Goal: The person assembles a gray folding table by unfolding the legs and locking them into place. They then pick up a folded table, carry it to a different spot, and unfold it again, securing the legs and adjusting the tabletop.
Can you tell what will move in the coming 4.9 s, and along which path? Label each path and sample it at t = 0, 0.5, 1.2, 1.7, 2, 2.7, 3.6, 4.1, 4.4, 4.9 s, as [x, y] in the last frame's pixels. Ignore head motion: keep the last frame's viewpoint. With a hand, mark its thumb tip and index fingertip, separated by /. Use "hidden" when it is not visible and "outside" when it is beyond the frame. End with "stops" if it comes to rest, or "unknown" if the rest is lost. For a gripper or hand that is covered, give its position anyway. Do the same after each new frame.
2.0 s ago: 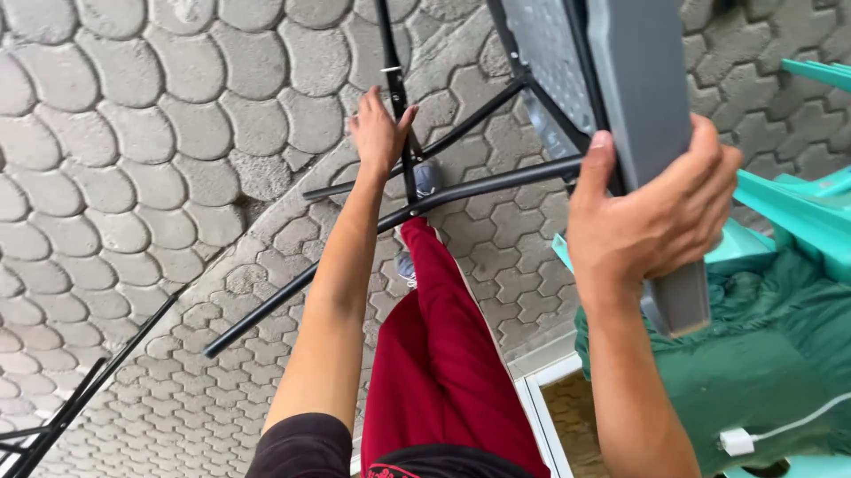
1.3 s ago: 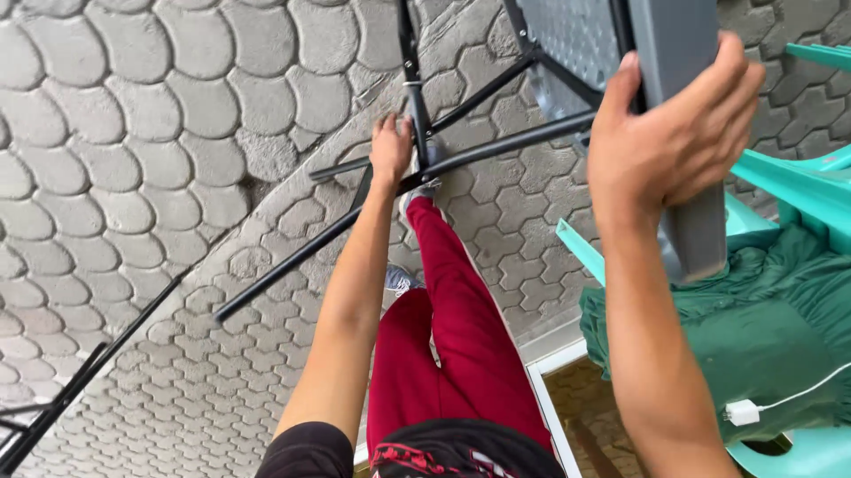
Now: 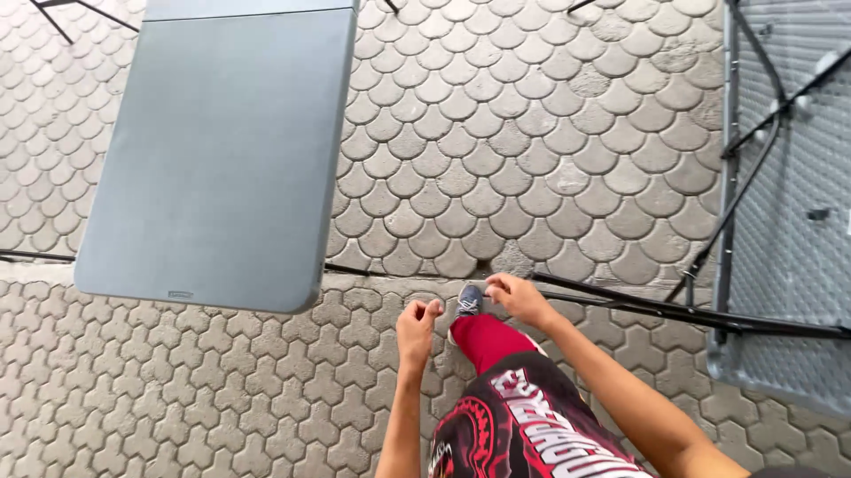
gray folding table: [791, 146] [791, 146] [791, 146] [791, 146] [791, 146] [758, 148] [802, 148] [815, 122] [815, 122] outside
left hand: [435, 305]/[434, 315] [413, 174]/[415, 177] outside outside outside outside outside outside outside outside
right hand: [488, 295]/[484, 287] [473, 160]/[468, 153] [623, 27]/[628, 26] outside outside outside outside outside outside outside

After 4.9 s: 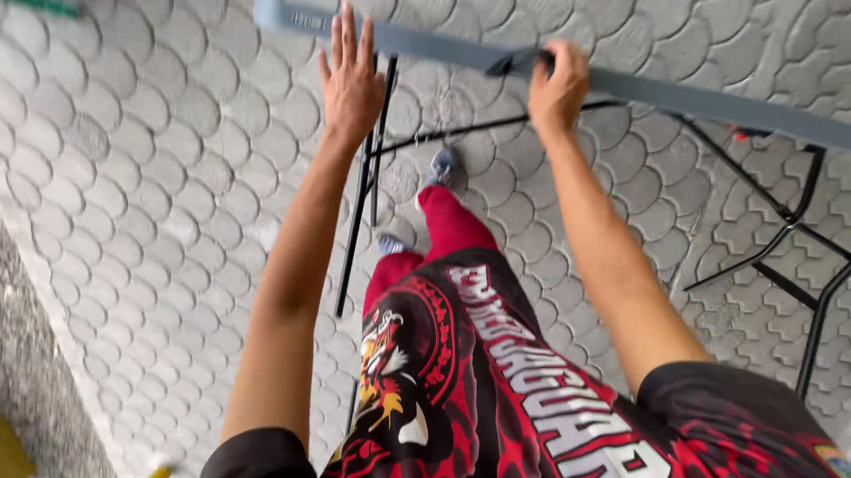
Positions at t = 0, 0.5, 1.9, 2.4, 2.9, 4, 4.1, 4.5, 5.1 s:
gray folding table: [691, 101] [747, 134] [549, 471] outside outside [401, 393] [355, 395] [411, 472] outside
left hand: [373, 75]/[364, 23] [350, 73]/[357, 15] [303, 358]/[292, 366] [297, 407]/[277, 434] unknown
right hand: [538, 62]/[547, 51] [504, 141]/[522, 138] [444, 424]/[457, 437] outside [437, 447]/[452, 461] [447, 410]/[461, 427] [442, 421]/[454, 440] outside outside

